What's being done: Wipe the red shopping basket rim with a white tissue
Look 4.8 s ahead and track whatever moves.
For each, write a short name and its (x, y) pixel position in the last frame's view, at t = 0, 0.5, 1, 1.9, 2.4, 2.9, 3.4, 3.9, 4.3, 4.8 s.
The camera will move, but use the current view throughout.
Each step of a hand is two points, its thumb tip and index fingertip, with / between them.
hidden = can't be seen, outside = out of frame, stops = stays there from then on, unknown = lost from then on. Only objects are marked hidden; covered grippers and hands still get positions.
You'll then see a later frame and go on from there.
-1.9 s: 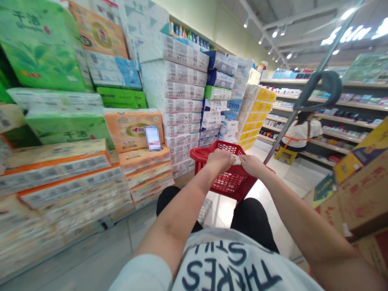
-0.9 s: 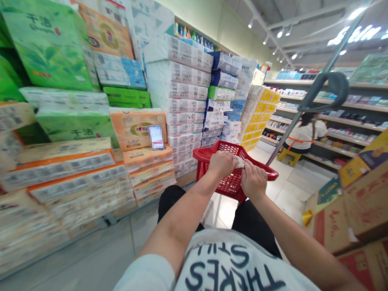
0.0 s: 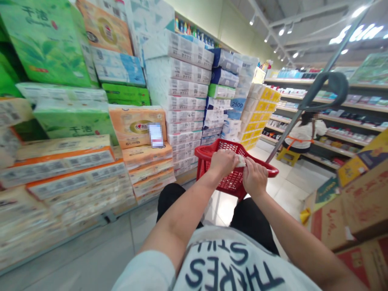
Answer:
left hand: (238, 158)/(235, 158) (239, 159)/(236, 158) (240, 162)/(240, 159) (240, 159)/(238, 158) (239, 158)/(235, 156) (240, 166)/(240, 159) (239, 164)/(239, 157) (239, 167)/(238, 159) (238, 158)/(234, 156) (238, 159)/(235, 156)

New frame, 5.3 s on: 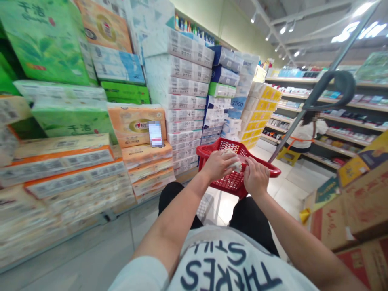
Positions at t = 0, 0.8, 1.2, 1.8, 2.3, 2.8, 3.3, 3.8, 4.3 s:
white tissue: (237, 166) (238, 163) (239, 161) (238, 163) (239, 157) (239, 159) (236, 155) (236, 156) (238, 158)
left hand: (235, 168)/(239, 160) (237, 165)/(238, 157) (238, 163)/(237, 156) (237, 166)/(238, 158) (239, 156)/(233, 156) (237, 161)/(237, 155) (235, 154)/(231, 155) (235, 158)/(235, 154) (237, 159)/(237, 154)

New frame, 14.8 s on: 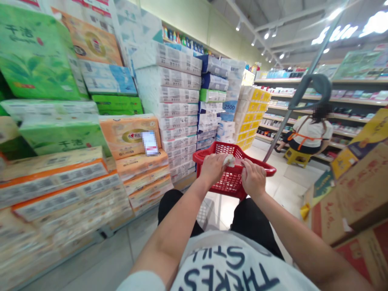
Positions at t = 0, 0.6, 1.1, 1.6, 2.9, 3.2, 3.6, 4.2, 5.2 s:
white tissue: (229, 161) (221, 156) (217, 154) (214, 150) (213, 156) (217, 157) (218, 156) (217, 153) (213, 152)
left hand: (228, 163)/(228, 155) (219, 158)/(221, 151) (215, 157)/(216, 150) (213, 153)/(213, 148) (210, 157)/(215, 151) (213, 159)/(217, 152) (214, 157)/(217, 151) (215, 156)/(217, 151) (213, 150)/(219, 153)
right hand: (245, 170)/(242, 161) (245, 163)/(249, 165) (235, 164)/(237, 163) (221, 165)/(222, 156) (218, 173)/(219, 161) (219, 172)/(220, 162) (220, 172)/(220, 161) (220, 172)/(220, 161) (218, 153)/(217, 142)

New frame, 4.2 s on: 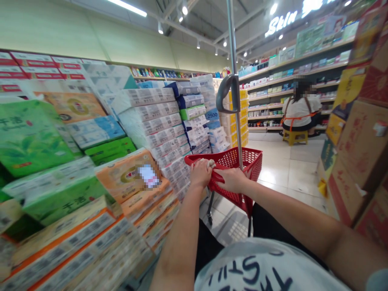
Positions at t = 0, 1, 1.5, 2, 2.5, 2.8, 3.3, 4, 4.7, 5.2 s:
white tissue: (210, 164) (205, 165) (203, 165) (210, 167) (212, 168) (214, 169) (212, 175) (213, 171) (212, 174) (213, 177)
right hand: (217, 182)/(215, 170) (208, 165)/(205, 155) (207, 174)/(201, 170) (214, 172)/(214, 170) unknown

